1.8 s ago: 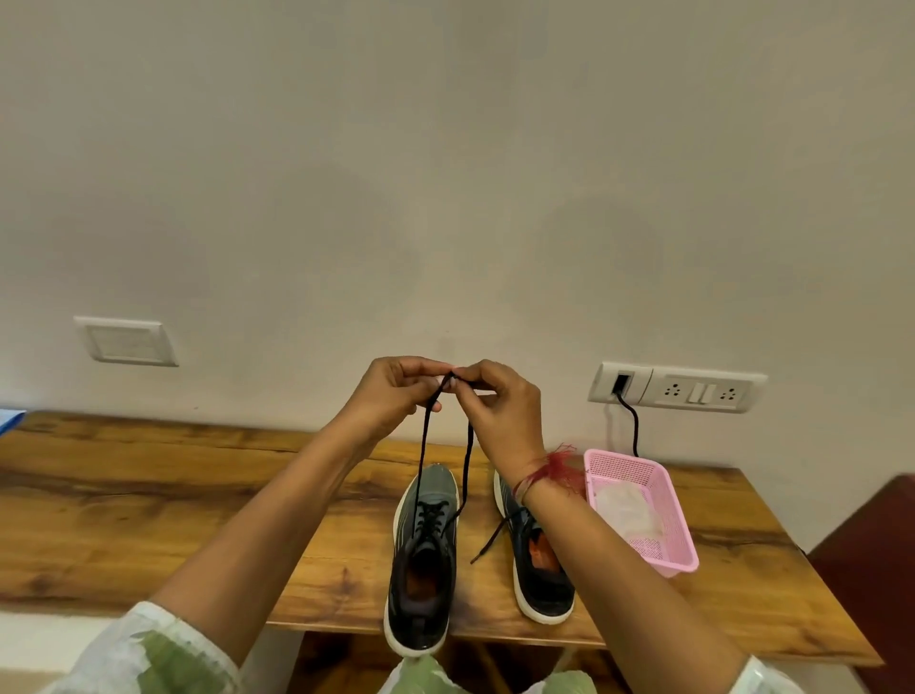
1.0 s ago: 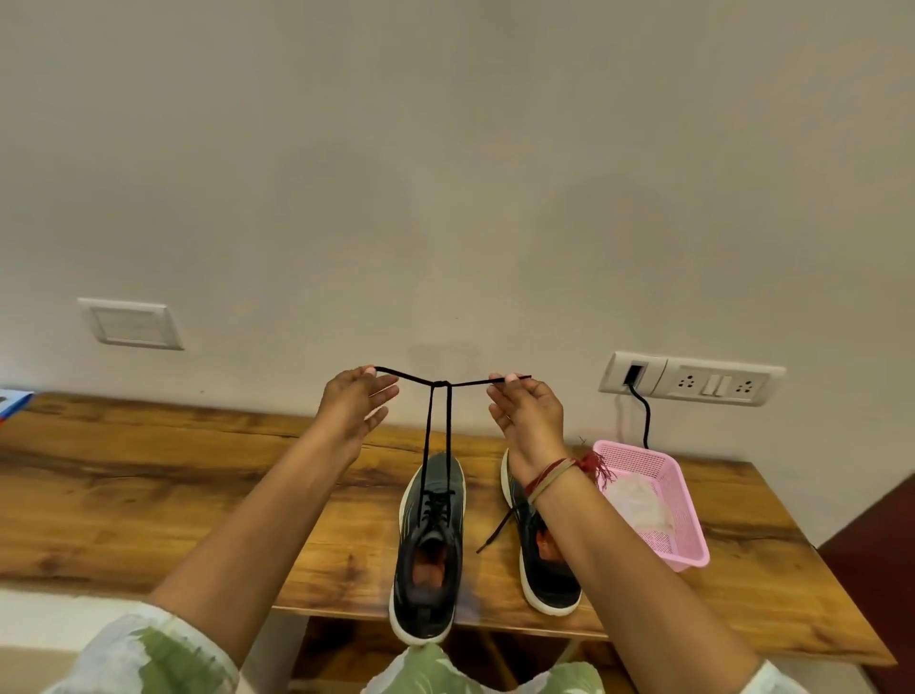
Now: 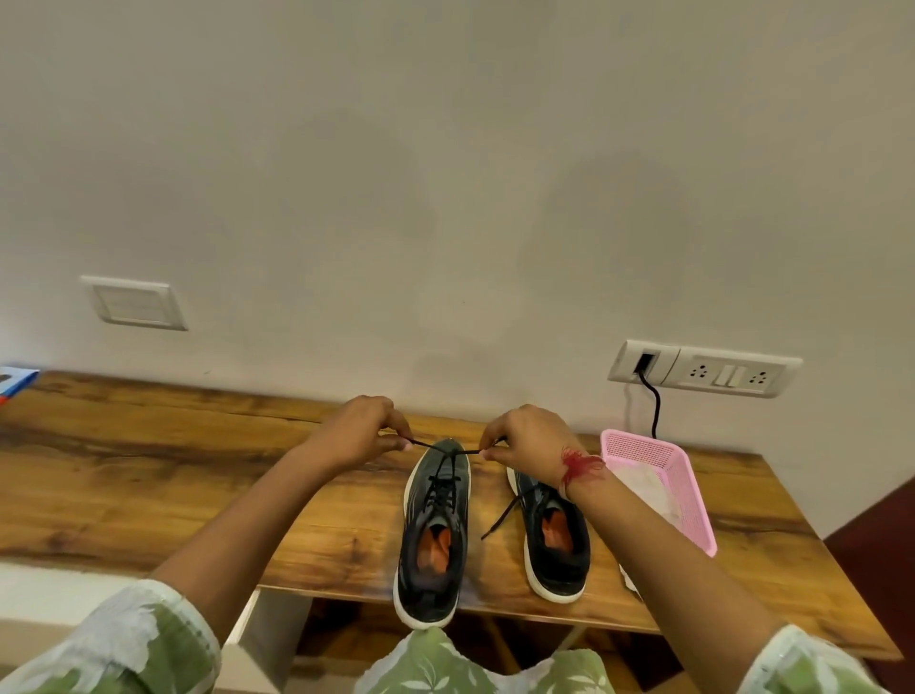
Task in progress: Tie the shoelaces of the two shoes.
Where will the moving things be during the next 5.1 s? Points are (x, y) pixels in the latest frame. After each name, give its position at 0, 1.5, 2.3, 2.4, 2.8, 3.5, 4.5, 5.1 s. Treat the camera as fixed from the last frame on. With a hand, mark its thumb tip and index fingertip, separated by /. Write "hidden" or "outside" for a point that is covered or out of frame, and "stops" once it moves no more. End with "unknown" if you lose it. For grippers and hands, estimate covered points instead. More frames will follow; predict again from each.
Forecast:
left hand: (413, 439)/(414, 433) (336, 473)/(341, 487) (423, 499)/(430, 499) (422, 500)/(426, 502) (424, 519)/(430, 509) (429, 512)/(416, 513) (408, 512)/(407, 513) (404, 509)/(420, 509)
right hand: (478, 449)/(478, 443) (504, 491)/(510, 493) (456, 511)/(452, 510) (458, 511)/(456, 514) (447, 518)/(455, 518) (450, 513)/(460, 521) (470, 514)/(470, 515) (458, 494)/(451, 497)

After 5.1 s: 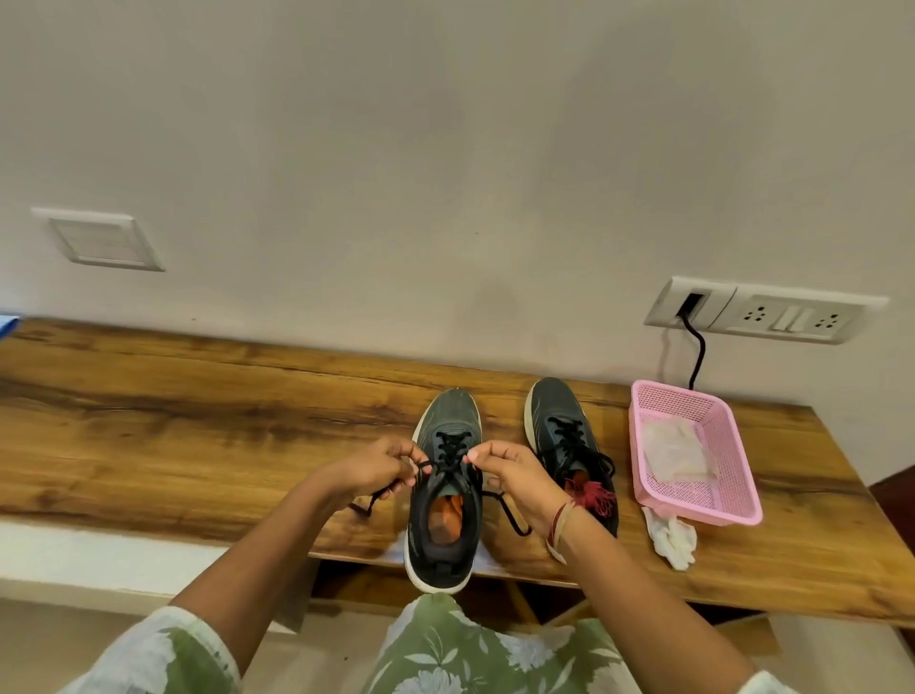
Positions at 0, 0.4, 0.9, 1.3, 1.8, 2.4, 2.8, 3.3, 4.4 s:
left hand: (409, 472)/(427, 472) (446, 438)/(448, 443) (435, 455)/(447, 445) (444, 451)/(441, 441) (456, 455)/(446, 453) (451, 464)/(450, 454) (446, 457)/(445, 448) (430, 454)/(451, 440) (435, 449)/(436, 444)
right hand: (470, 456)/(462, 459) (468, 436)/(464, 439) (456, 449)/(454, 440) (454, 443)/(446, 439) (455, 453)/(445, 440) (462, 446)/(450, 444) (453, 457)/(451, 454) (451, 451)/(458, 446) (456, 455)/(461, 440)

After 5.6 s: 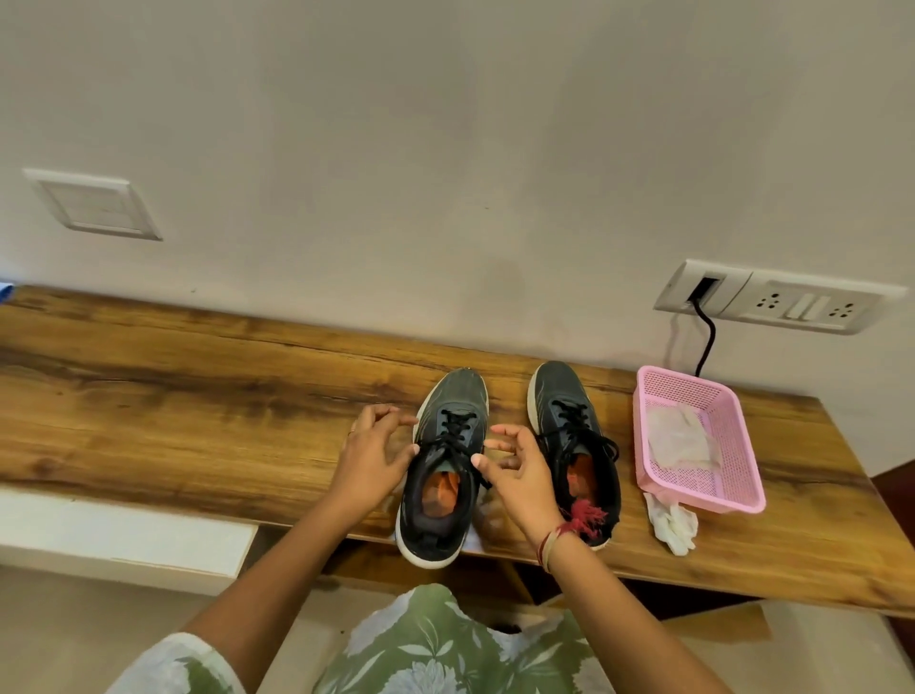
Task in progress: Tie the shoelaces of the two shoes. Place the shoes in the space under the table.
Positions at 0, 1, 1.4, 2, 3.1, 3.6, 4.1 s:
grey and black sneaker: (443, 467) (453, 462) (450, 502) outside outside (310, 617) (328, 557)
grey and black sneaker: (575, 452) (563, 465) (564, 494) outside outside (365, 609) (373, 553)
left hand: (417, 445)/(419, 421) (456, 524)/(452, 500) (475, 552)/(467, 542) outside outside (325, 680)/(325, 646) (334, 640)/(339, 616)
right hand: (474, 457)/(489, 432) (559, 540)/(542, 505) (556, 565)/(537, 525) outside outside (365, 640)/(354, 613) (372, 596)/(367, 576)

